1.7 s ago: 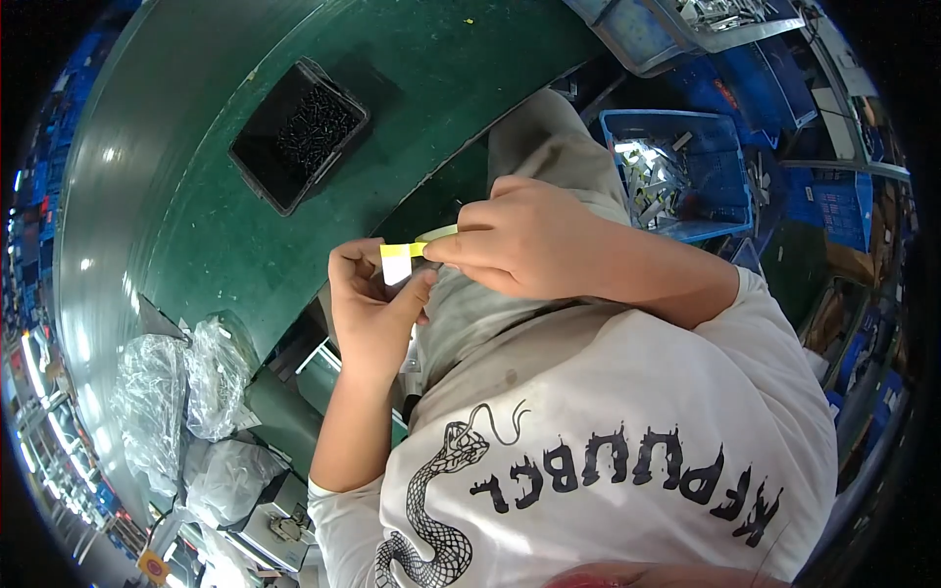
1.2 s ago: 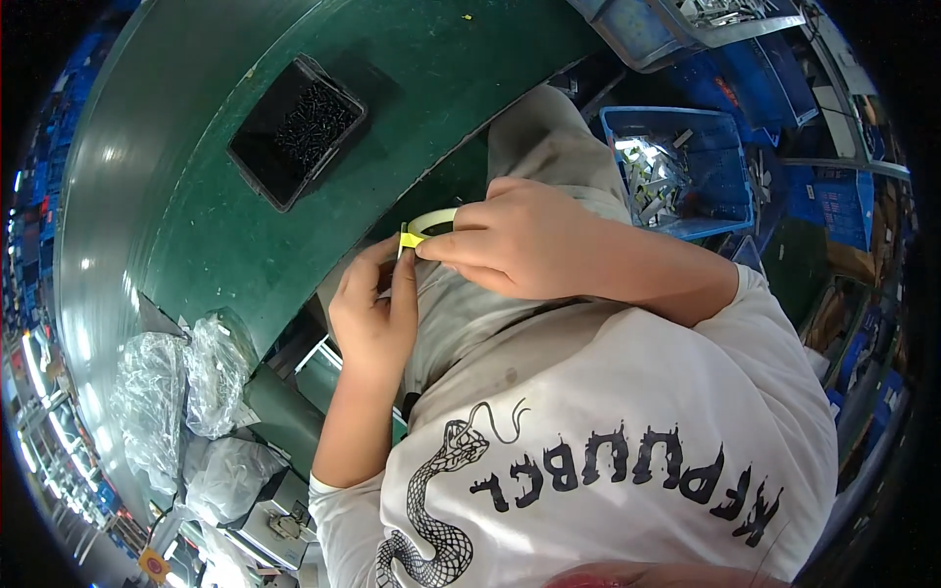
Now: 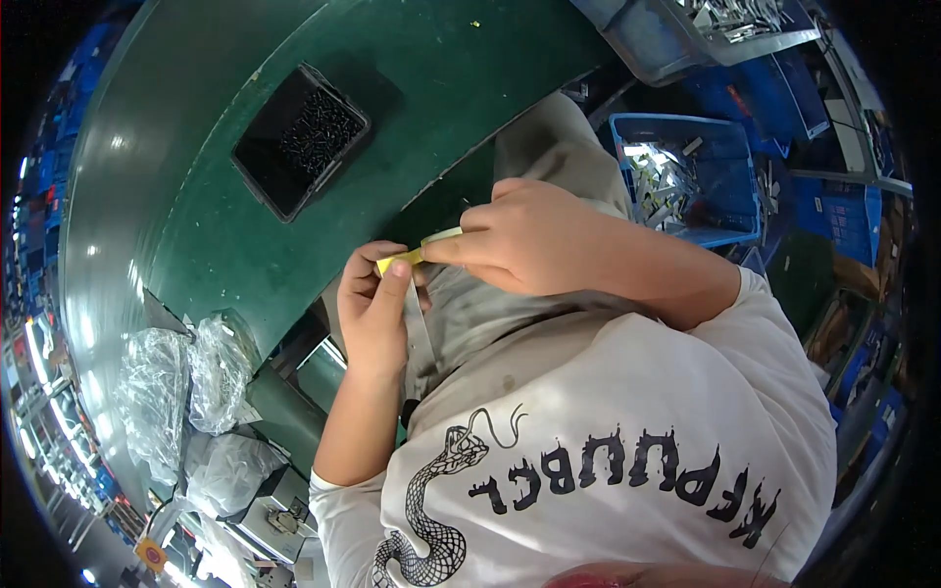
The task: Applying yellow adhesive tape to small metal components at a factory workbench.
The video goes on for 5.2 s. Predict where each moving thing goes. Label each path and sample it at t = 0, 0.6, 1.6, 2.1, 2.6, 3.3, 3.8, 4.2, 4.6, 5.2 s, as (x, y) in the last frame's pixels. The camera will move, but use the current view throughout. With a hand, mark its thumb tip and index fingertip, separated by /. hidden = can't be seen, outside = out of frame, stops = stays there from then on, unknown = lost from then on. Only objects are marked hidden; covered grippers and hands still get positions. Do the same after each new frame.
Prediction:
yellow tape roll: (447, 240) (405, 71) (409, 62) (417, 71) (417, 71) (417, 71) (417, 71) (417, 71) (432, 87) (450, 252)
flat metal strip: (415, 316) (353, 189) (325, 253) (448, 231) hidden hidden hidden hidden hidden hidden
flat metal strip: hidden hidden hidden hidden hidden hidden outside (410, 280) (390, 277) (417, 311)
left hand: (394, 259)/(400, 255) (311, 96)/(323, 106) (270, 140)/(288, 157) (417, 225)/(409, 152) (411, 277)/(402, 246) (414, 265)/(412, 255) (433, 272)/(431, 262) (430, 286)/(427, 251) (390, 258)/(401, 250) (419, 279)/(420, 266)
right hand: (468, 262)/(432, 248) (355, 83)/(350, 82) (403, 108)/(381, 98) (482, 281)/(447, 260) (692, 190)/(696, 178) (678, 35)/(664, 22) unknown

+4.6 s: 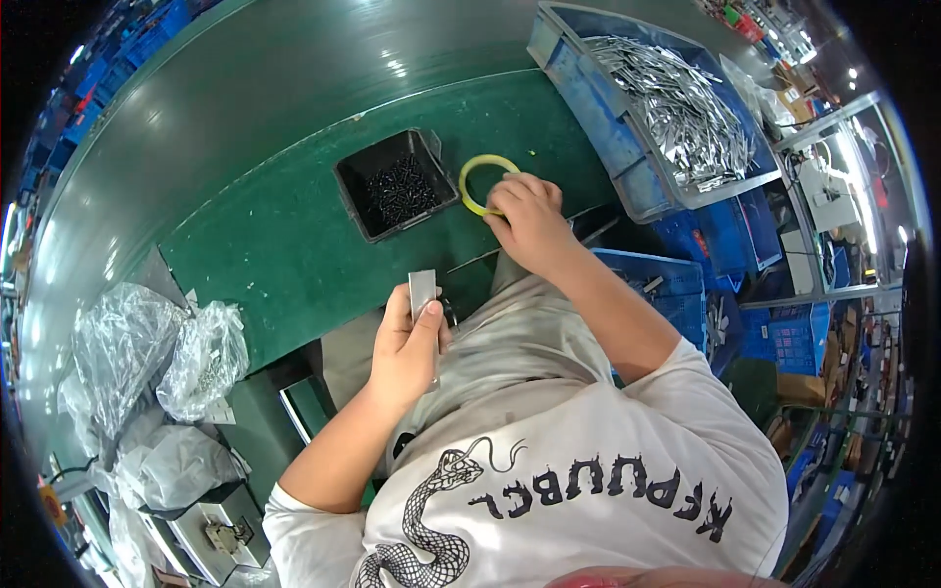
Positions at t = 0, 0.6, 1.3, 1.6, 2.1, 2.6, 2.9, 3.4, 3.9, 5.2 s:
yellow tape roll: (490, 185) (494, 300) (489, 307) (489, 308) (482, 309) (486, 295) (493, 290) (492, 286) (494, 288) (488, 295)
flat metal strip: (426, 316) (444, 348) (441, 349) (441, 348) (439, 349) (432, 345) (416, 330) (427, 339) (423, 329) (422, 324)
left hand: (433, 300)/(441, 298) (454, 321)/(455, 313) (450, 316)/(456, 328) (449, 314)/(456, 327) (445, 315)/(448, 339) (448, 328)/(448, 330) (433, 313)/(435, 298) (427, 304)/(427, 300) (427, 302)/(426, 292) (431, 315)/(426, 293)
right hand: (491, 219)/(494, 205) (525, 324)/(522, 312) (516, 333)/(512, 319) (515, 333)/(514, 323) (505, 333)/(504, 322) (490, 323)/(489, 308) (490, 325)/(485, 305) (487, 321)/(475, 290) (490, 322)/(477, 292) (482, 336)/(467, 303)

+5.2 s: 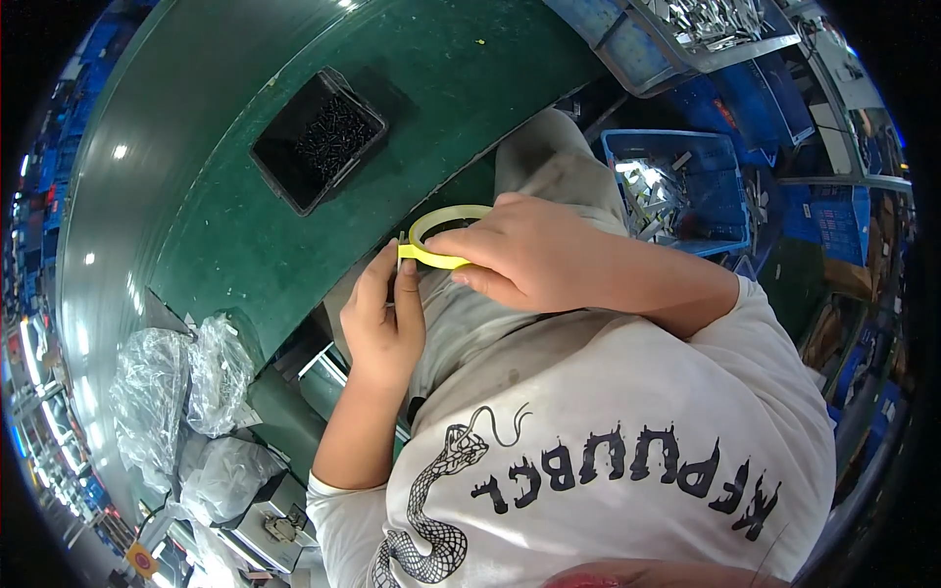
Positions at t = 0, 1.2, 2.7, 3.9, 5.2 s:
yellow tape roll: (453, 237) (440, 206) (442, 104) (451, 106) (451, 106)
flat metal strip: (400, 279) (420, 304) (353, 305) hidden hidden
left hand: (408, 266)/(396, 244) (396, 209)/(403, 225) (285, 204)/(310, 222) (431, 285)/(392, 237) (427, 271)/(418, 259)
right hand: (464, 282)/(434, 249) (457, 214)/(435, 206) (458, 156)/(433, 159) (696, 187)/(690, 159) outside

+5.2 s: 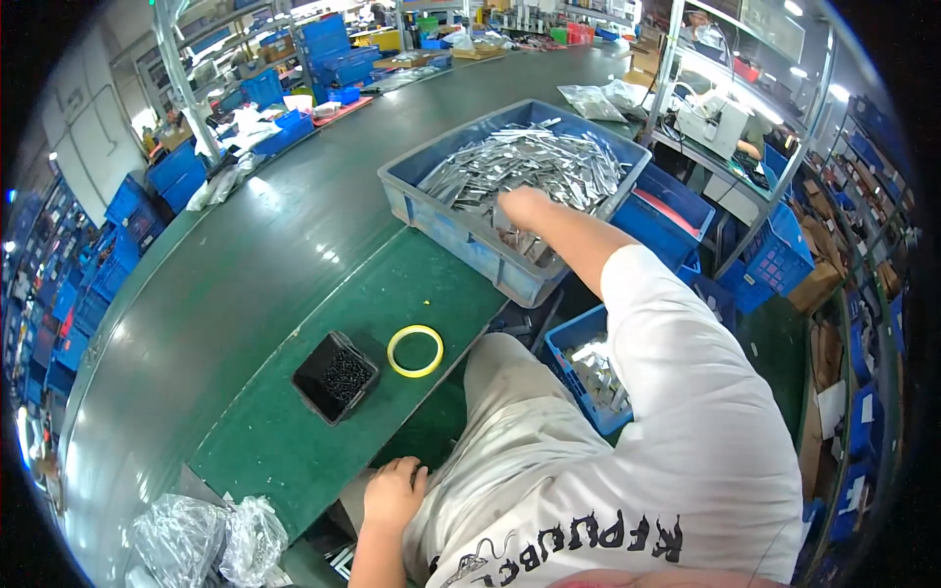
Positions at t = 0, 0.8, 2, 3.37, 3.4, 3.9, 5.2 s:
yellow tape roll: (415, 351) (415, 351) (427, 430) stops
flat metal strip: hidden (395, 463) (417, 474) stops
left hand: (422, 472)/(414, 465) (374, 459)/(385, 454) (425, 470)/(416, 464) (429, 475)/(420, 470) (428, 475)/(419, 470) (427, 474)/(418, 470) (432, 473)/(412, 457)
right hand: (512, 213)/(510, 207) (445, 486)/(442, 473) (446, 447)/(441, 437) (444, 452)/(436, 439) (443, 452)/(436, 439) (441, 451)/(434, 439) (442, 461)/(432, 445)

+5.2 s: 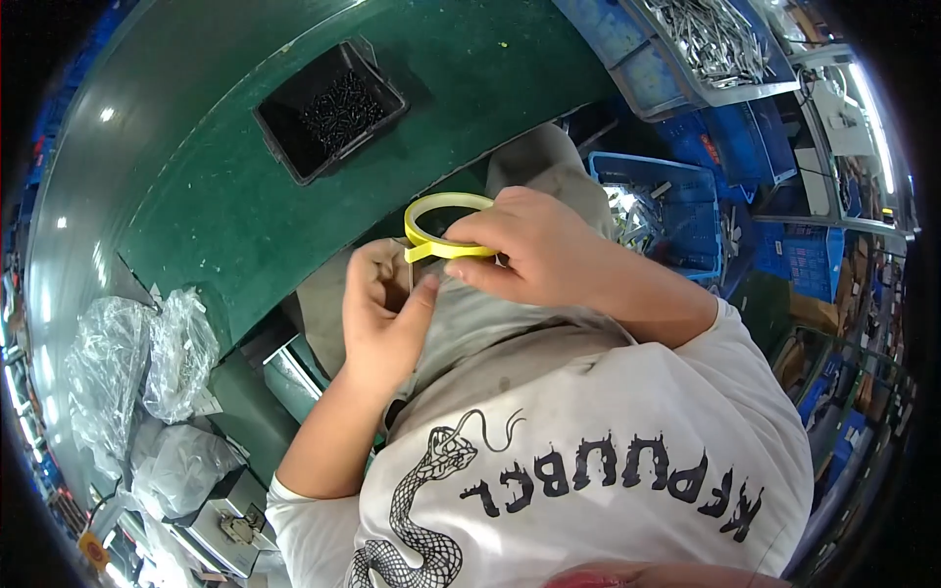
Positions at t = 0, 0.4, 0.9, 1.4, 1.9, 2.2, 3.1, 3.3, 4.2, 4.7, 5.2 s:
yellow tape roll: (451, 225) (453, 223) (467, 219) (466, 222) (463, 227) (469, 223) (464, 230) (467, 204) (474, 142) (477, 116) (475, 117)
flat metal strip: (410, 287) (398, 264) (408, 268) (412, 274) (401, 268) (387, 256) (404, 303) (406, 308) (345, 158) (367, 254) (500, 250)
left hand: (439, 284)/(418, 253) (403, 257)/(401, 236) (409, 258)/(411, 240) (413, 262)/(414, 249) (417, 265)/(400, 226) (395, 256)/(391, 223) (399, 257)/(397, 251) (396, 223)/(391, 239) (333, 75)/(337, 90) (320, 211)/(345, 185) (511, 286)/(499, 210)
right hand: (462, 272)/(456, 244) (469, 260)/(438, 225) (479, 263)/(441, 241) (475, 261)/(441, 238) (471, 265)/(436, 242) (476, 262)/(438, 235) (479, 258)/(442, 244) (476, 231)/(445, 220) (426, 79)/(404, 73) (477, 181)/(445, 166) (512, 274)/(503, 254)

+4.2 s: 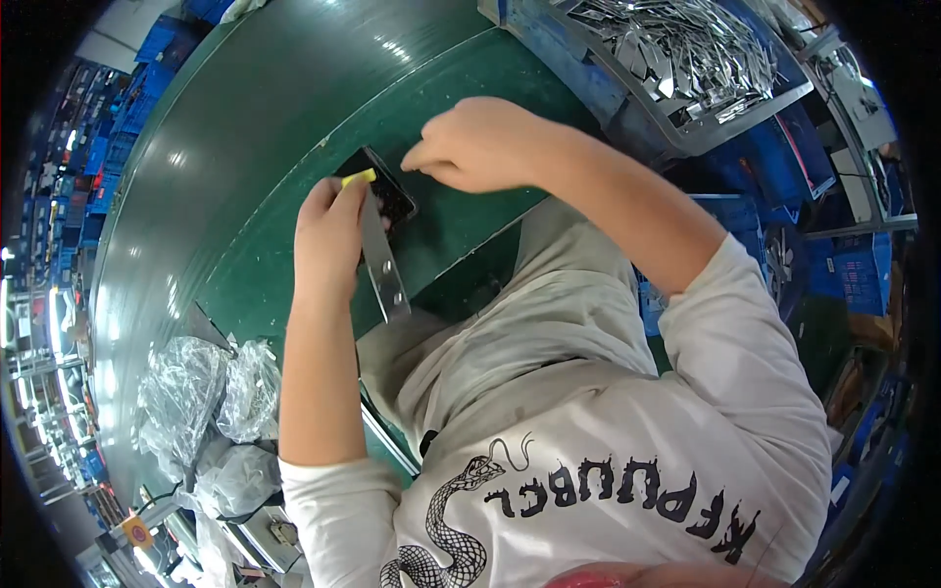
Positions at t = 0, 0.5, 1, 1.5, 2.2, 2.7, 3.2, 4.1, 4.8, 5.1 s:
yellow tape roll: (483, 227) (488, 200) (486, 201) (486, 201) (486, 201) (486, 201) (486, 201) (482, 205) (456, 312) (460, 312)
flat metal strip: (378, 250) (393, 332) (507, 322) hidden hidden hidden hidden hidden hidden hidden
flat metal strip: hidden hidden hidden hidden hidden hidden (524, 315) (419, 348) (419, 381) (422, 381)
left hand: (359, 183)/(366, 193) (354, 303)/(376, 277) (500, 358)/(496, 292) (406, 329)/(401, 318) (438, 271)/(437, 269) (432, 281)/(429, 278) (466, 283)/(463, 282) (424, 321)/(421, 318) (450, 362)/(415, 359) (451, 364)/(423, 363)
right hand: (437, 174)/(420, 170) (495, 257)/(465, 247) (526, 338)/(520, 320) (719, 159)/(724, 152) (646, 86)/(639, 78) (647, 66)/(652, 63) (556, 291)/(580, 282) (497, 251)/(491, 235) (497, 351)/(482, 346) (496, 353)/(481, 347)

